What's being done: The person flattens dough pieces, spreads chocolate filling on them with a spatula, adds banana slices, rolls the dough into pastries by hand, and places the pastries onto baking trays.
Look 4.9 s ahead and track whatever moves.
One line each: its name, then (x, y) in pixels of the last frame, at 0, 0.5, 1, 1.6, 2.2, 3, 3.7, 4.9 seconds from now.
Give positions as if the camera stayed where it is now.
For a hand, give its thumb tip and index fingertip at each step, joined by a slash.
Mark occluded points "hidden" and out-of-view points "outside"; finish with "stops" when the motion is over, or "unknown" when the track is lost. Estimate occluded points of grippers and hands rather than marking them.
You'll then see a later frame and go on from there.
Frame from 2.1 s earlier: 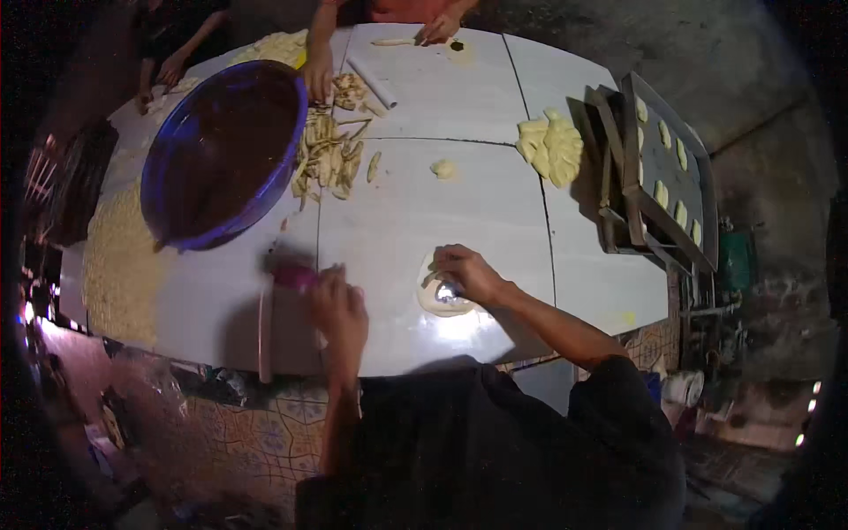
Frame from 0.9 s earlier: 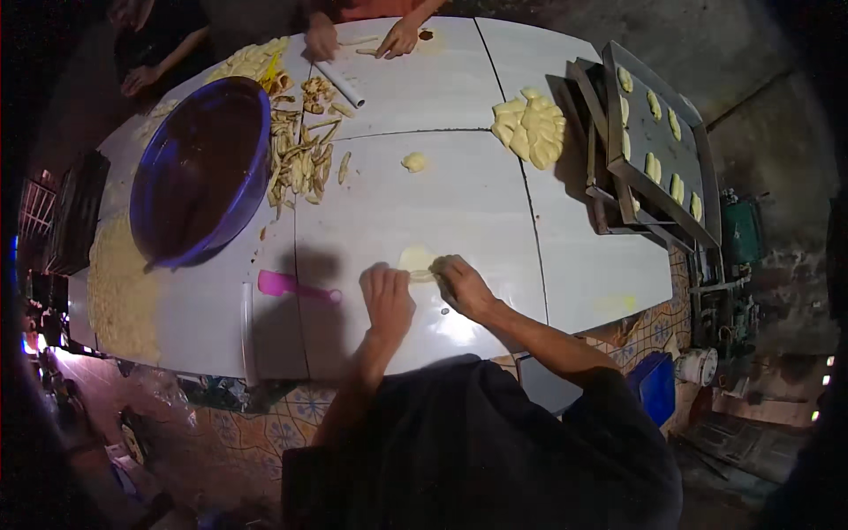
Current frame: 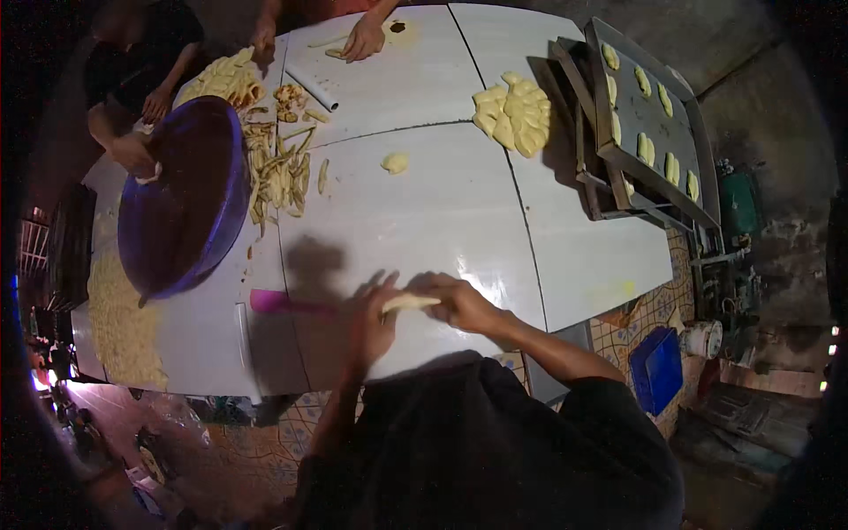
pink plastic spatula: (285, 303) (285, 303) (285, 303) (285, 303) (285, 303) (285, 303) (285, 303) (223, 229)
white rolling pin: (246, 352) (246, 352) (246, 352) (246, 352) (246, 352) (423, 327) (369, 264) (243, 355)
filled dough roll: (409, 302) (426, 360) stops
filled dough roll: (395, 163) (395, 163) (395, 163) (412, 300) stops
left hand: (393, 302)/(396, 273) (346, 342)/(340, 329) (330, 336)/(329, 325) (405, 300)/(397, 285) (388, 310)/(351, 287) (389, 334)/(389, 313) (395, 266)/(395, 259) (278, 366)/(258, 360)
right hand: (430, 308)/(413, 292) (466, 319)/(435, 309) (417, 154)/(419, 136) (426, 287)/(424, 272) (447, 308)/(438, 283) (452, 327)/(450, 307) (390, 208)/(387, 193) (217, 238)/(218, 235)

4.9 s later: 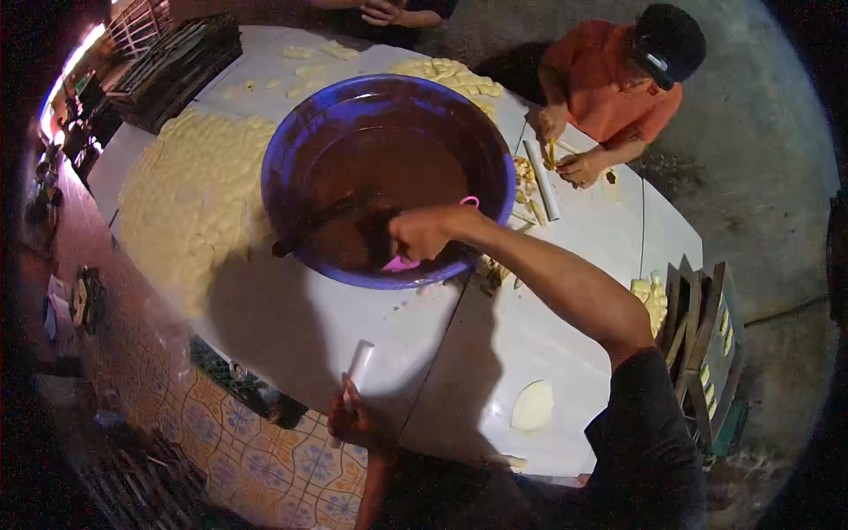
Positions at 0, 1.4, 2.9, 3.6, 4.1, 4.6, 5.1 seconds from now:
pink plastic spatula: (417, 249) (436, 344) stops
white rolling pin: (354, 378) (362, 378) (369, 368) stops
filled dough roll: (507, 461) (507, 461) (507, 461) (507, 461) (507, 461) (507, 461) (481, 455)
filled dough roll: (533, 405) (533, 405) (533, 400) (531, 395) (536, 377) (508, 449) (481, 445)
banana slice: hidden (480, 294) (520, 409) hidden hidden hidden hidden
left hand: (363, 397)/(343, 379) (378, 382)/(357, 359) (510, 416)/(515, 411) (509, 405)/(511, 383) (520, 378)/(538, 352) (491, 441)/(506, 423) (485, 446)/(485, 419)
right hand: (406, 252)/(403, 246) (473, 309)/(474, 295) (527, 422)/(530, 414) (534, 409)/(545, 388) (551, 374)/(557, 358) (530, 449)/(535, 423) (482, 459)/(486, 434)

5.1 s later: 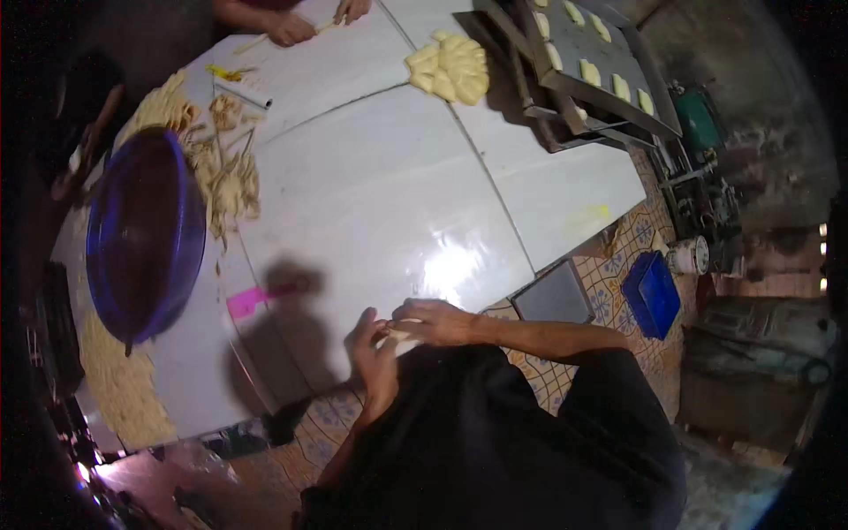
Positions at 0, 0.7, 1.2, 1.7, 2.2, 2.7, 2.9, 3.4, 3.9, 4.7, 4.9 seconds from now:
filled dough roll: (401, 344) (577, 15) (565, 41) stops
filled dough roll: (398, 334) (578, 17) (573, 42) stops
oblong dough piece: hidden hidden hidden (486, 178) (503, 231) (458, 234) stops
oblong dough piece: hidden hidden hidden (479, 103) (482, 162) (414, 204) hidden hidden hidden (340, 217) (340, 217)
small dough piece: hidden hidden hidden hidden hidden hidden (469, 93) (496, 181) stops
small dough piece: hidden hidden hidden hidden hidden hidden hidden (429, 72) (397, 127) (426, 210) (426, 210)
rounded dough piece: hidden hidden hidden hidden hidden hidden hidden hidden hidden (464, 78) (495, 116)
left hand: (397, 334)/(378, 310) (506, 204)/(501, 198) (406, 132)/(406, 127) (433, 123)/(435, 126) (479, 198)/(501, 179) (427, 226)/(414, 186) (426, 218)/(415, 180) (450, 89)/(443, 68) (387, 117)/(396, 109) (460, 118)/(446, 94) (437, 104)/(434, 91)
right hand: (414, 345)/(390, 322) (575, 7)/(578, 9) (483, 135)/(474, 131) (489, 182)/(491, 179) (499, 230)/(511, 228) (479, 203)/(478, 190) (464, 92)/(469, 93) (503, 176)/(496, 165) (477, 95)/(484, 86) (459, 77)/(462, 75) (501, 114)/(499, 108)

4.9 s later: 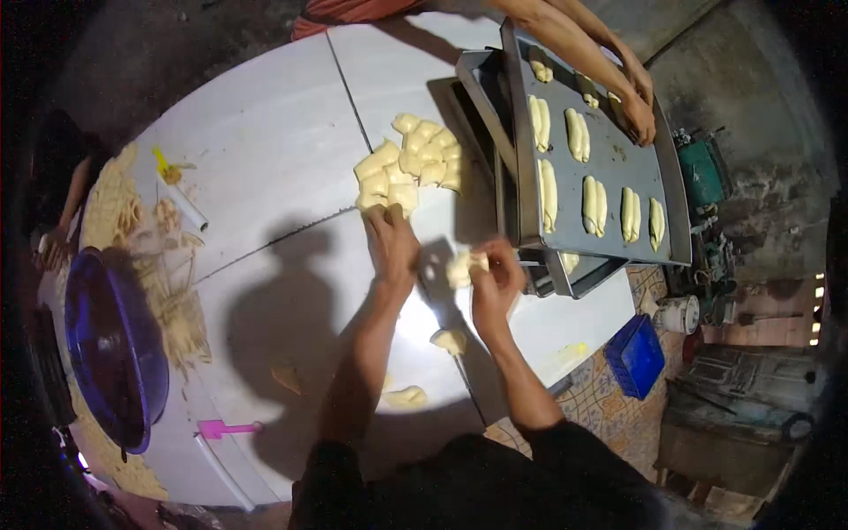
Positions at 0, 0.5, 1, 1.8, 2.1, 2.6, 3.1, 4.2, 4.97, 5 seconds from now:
rounded dough piece: (464, 269) (468, 289) stops
tapered dough piece: hidden (411, 194) (412, 339) (421, 340) stops
thin dough strip: hidden hidden hidden (461, 386) (487, 381) stops
clump of dough pieces: hidden hidden (383, 177) (383, 177) (383, 177) (373, 181) (333, 433) (262, 465) (251, 438) (249, 444)
left hand: (404, 220)/(400, 206) (313, 345)/(307, 339) (325, 351)/(322, 344) (314, 411)/(312, 399) (358, 277)/(350, 263) (368, 185)/(362, 180) (348, 412)/(339, 398) (252, 449)/(240, 431) (240, 430)/(230, 419) (240, 433)/(227, 419)
right hand: (473, 264)/(471, 256) (403, 194)/(413, 180) (420, 342)/(419, 310) (477, 353)/(481, 342) (423, 239)/(419, 229) (383, 178)/(382, 162) (427, 308)/(427, 292) (364, 370)/(348, 353) (393, 309)/(387, 283) (397, 311)/(391, 282)

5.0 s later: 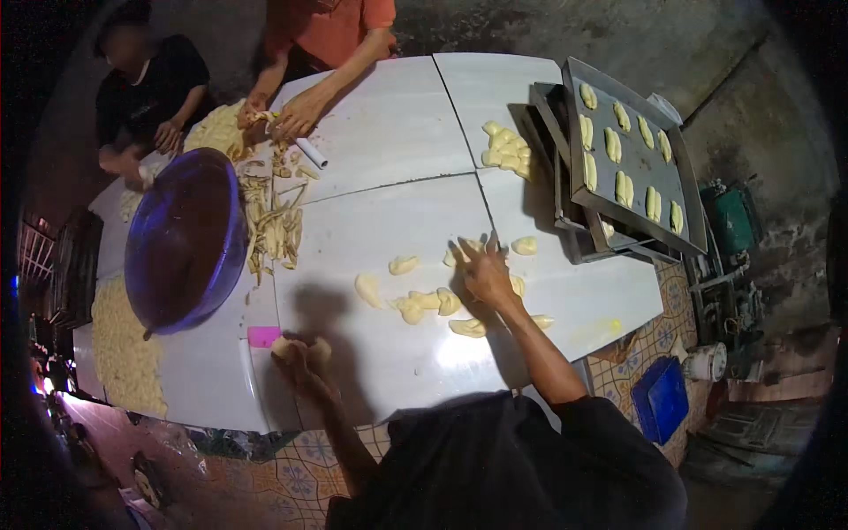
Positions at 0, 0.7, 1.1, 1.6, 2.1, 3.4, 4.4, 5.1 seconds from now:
small dough piece: hidden hidden (539, 184) (555, 282) hidden (553, 284) stops
rounded dough piece: hidden hidden (501, 169) (424, 212) (408, 205) stops
soft dough piece: hidden hidden hidden hidden (508, 174) (472, 270) hidden hidden
small dough piece: hidden hidden hidden hidden hidden hidden (501, 140) (491, 160)
left hand: (292, 343)/(279, 334) (335, 299)/(317, 292) (505, 175)/(505, 153) (423, 205)/(421, 199) (490, 189)/(493, 163) (348, 274)/(351, 272) (496, 154)/(494, 154) (457, 240)/(432, 191)
right hand: (467, 260)/(466, 235) (473, 242)/(468, 231) (531, 178)/(539, 175) (562, 289)/(567, 271) (504, 166)/(513, 166) (490, 265)/(480, 254) (538, 209)/(539, 205) (493, 163)/(497, 159)

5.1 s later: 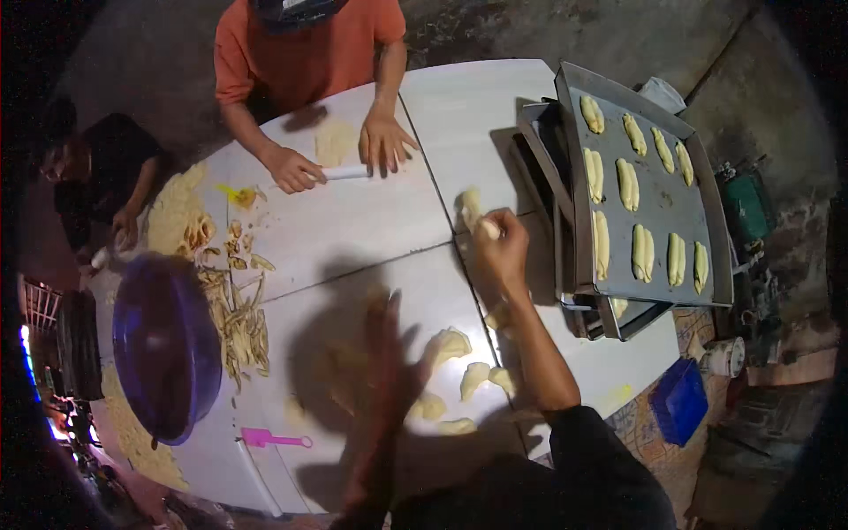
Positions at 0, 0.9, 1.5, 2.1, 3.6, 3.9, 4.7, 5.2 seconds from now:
pile of banana slices: (241, 331) (241, 331) (249, 336) (259, 380) (252, 376) stops
small dough piece: (477, 215) (468, 267) stops
left hand: (437, 338)/(398, 290) (311, 456)/(299, 419) (255, 360)/(229, 352) (285, 381)/(249, 372) unknown
right hand: (478, 223)/(483, 217) (464, 312)/(457, 300) (288, 311)/(290, 295) (256, 362)/(247, 345) (553, 395)/(538, 386) (614, 402)/(618, 383) (364, 488)/(344, 462) (413, 445)/(408, 417)

